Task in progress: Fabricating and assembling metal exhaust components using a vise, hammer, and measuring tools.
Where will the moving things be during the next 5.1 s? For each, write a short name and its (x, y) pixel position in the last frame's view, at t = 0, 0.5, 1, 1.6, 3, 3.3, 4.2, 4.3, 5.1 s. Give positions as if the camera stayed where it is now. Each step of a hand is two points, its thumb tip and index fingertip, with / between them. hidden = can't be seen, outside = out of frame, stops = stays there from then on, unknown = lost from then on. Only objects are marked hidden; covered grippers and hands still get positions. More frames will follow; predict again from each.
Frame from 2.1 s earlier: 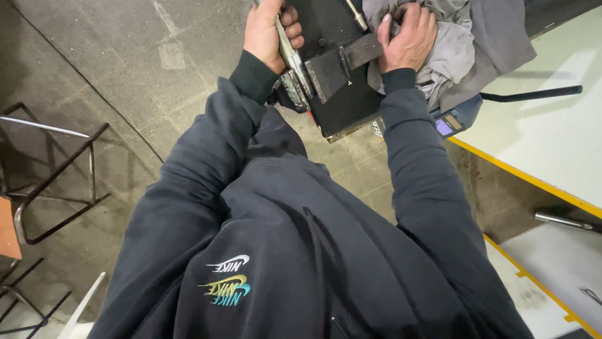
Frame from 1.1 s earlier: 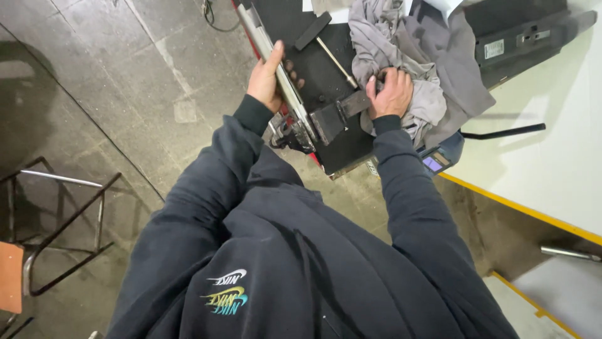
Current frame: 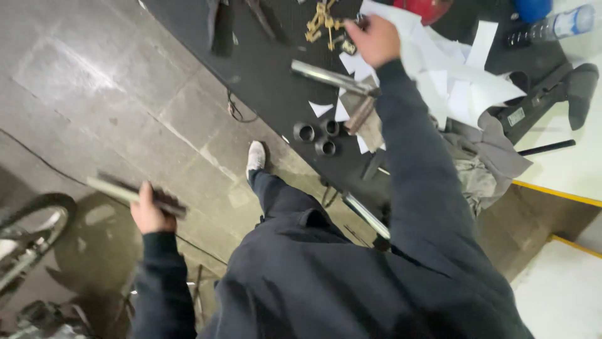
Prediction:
rolled sheet-metal cone: (137, 196) (93, 173) outside (298, 127) (374, 218) (375, 219) (315, 66) (302, 52) outside
digital caliper: hidden outside (371, 121) (323, 268) (351, 254) (352, 255) (349, 233) (349, 212) (381, 160)
left hand: (145, 184)/(148, 189) (101, 162)/(104, 166) (85, 5)/(83, 8) (293, 146)/(292, 140) (365, 229)/(379, 221) (366, 230)/(375, 222) (315, 34)/(323, 77) (292, 14)/(313, 66) (190, 15)/outside
right hand: (352, 22)/(365, 26) outside (357, 118)/(364, 130) (317, 265)/(310, 277) (346, 248)/(361, 262) (346, 250)/(362, 262) (345, 240)/(348, 232) (354, 221)/(358, 209) (381, 158)/(389, 156)

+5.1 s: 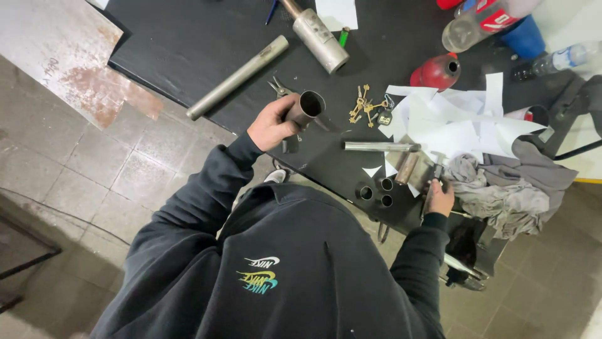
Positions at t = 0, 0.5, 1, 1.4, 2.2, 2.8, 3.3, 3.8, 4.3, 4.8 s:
rolled sheet-metal cone: (303, 111) (310, 114) (321, 144) (322, 138) (332, 122) (328, 128) (371, 125) (414, 145) (418, 149) (414, 156)
left hand: (298, 128)/(309, 107) (312, 106)/(317, 96) (323, 96)/(329, 104) (337, 93)/(336, 99) (337, 95)/(348, 95) (348, 106)/(340, 111) (321, 98)/(336, 99) (271, 136)/(264, 138) (269, 126)/(266, 132) (345, 178)/(349, 145)
right hand: (436, 179)/(442, 176) (386, 171)/(381, 158) (315, 170)/(312, 167) (306, 165)/(308, 160) (316, 150)/(332, 140) (313, 161)/(321, 156) (365, 144)/(357, 131) (403, 170)/(395, 143) (403, 174)/(402, 147) (396, 179)/(395, 154)

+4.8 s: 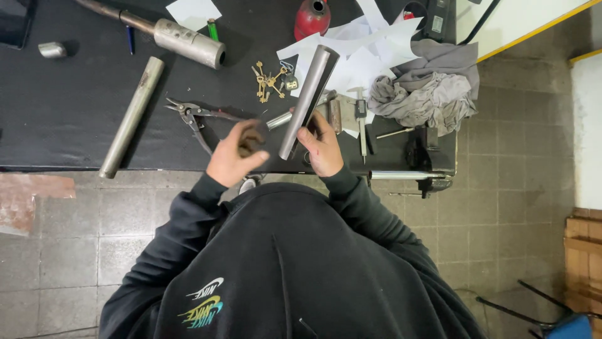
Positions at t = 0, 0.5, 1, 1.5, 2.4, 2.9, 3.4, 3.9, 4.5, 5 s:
rolled sheet-metal cone: (308, 102) (294, 113) (295, 113) (283, 117) (262, 143) (255, 147) (259, 153) (257, 155) (251, 154) (250, 159)
left hand: (265, 154)/(255, 124) (288, 164)/(277, 136) (286, 159)/(279, 138) (277, 162)/(268, 141) (264, 177)/(249, 166) (257, 182)/(245, 159) (252, 170)/(261, 153) (257, 162)/(261, 157) (253, 168)/(255, 158) (257, 175)/(256, 161)
right hand: (301, 131)/(295, 110) (289, 148)/(291, 128) (286, 149)/(288, 130) (282, 149)/(280, 136) (259, 170)/(261, 154) (254, 170)/(257, 152) (266, 170)/(266, 152) (270, 169)/(269, 155) (259, 152)/(264, 153) (258, 157)/(264, 154)

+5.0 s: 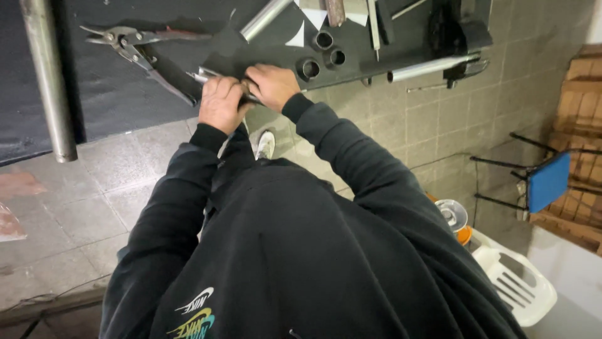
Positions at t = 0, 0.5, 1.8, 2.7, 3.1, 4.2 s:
rolled sheet-metal cone: (235, 87) (234, 87) (233, 84) (226, 82) (235, 87) (267, 52)
left hand: (251, 105)/(244, 87) (251, 104)/(243, 89) (252, 103)/(241, 84) (247, 101)/(236, 85) (233, 89)/(214, 78) (269, 51)/(254, 28)
right hand: (245, 80)/(251, 75) (248, 84)/(251, 77) (250, 86)/(247, 73) (246, 85)/(249, 73) (241, 81)/(252, 79) (272, 67)/(276, 42)

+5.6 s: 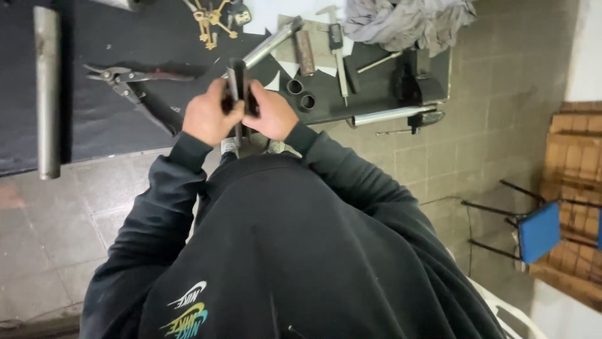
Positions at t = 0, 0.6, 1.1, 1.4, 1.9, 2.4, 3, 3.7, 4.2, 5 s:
rolled sheet-metal cone: (239, 102) (234, 94) (228, 121) (245, 111) (268, 197) (274, 224) (273, 225) (280, 208) (291, 225) (284, 236)
left hand: (243, 105)/(228, 88) (225, 74)/(215, 52) (230, 80)/(238, 73) (245, 146)/(224, 85) (254, 221)/(254, 184) (256, 246)/(262, 223) (249, 249)/(257, 226) (261, 234)/(269, 201) (265, 221)/(268, 182) (258, 225)/(261, 192)
right hand: (239, 116)/(247, 90) (245, 106)/(247, 69) (238, 131)/(224, 102) (253, 136)/(245, 92) (285, 200)/(268, 170) (293, 213)/(277, 197) (295, 214)/(275, 198) (298, 209)/(280, 186) (306, 226)/(286, 206) (302, 236)/(279, 220)

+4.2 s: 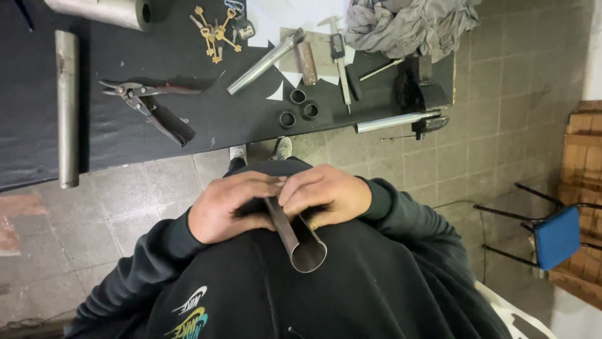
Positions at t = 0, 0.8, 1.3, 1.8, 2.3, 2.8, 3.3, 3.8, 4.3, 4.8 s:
rolled sheet-metal cone: (295, 232) (289, 242) (288, 246) (288, 250) (282, 238) (273, 254) (273, 252) (271, 245) (273, 253) (267, 231)
left hand: (270, 227)/(272, 190) (264, 231)/(266, 200) (262, 237)/(265, 212) (255, 243)/(259, 220) (252, 237)/(258, 204) (253, 257)/(254, 224) (249, 265)/(250, 232) (241, 255)/(240, 238) (214, 259)/(234, 241) (251, 288)/(248, 261)
right hand: (309, 233)/(290, 214) (306, 242)/(283, 226) (304, 248)/(285, 231) (303, 245)/(284, 236) (302, 235)/(284, 224) (291, 245)/(272, 231) (289, 243)/(276, 232) (296, 245)/(283, 230) (311, 242)/(293, 236) (304, 257)/(285, 236)

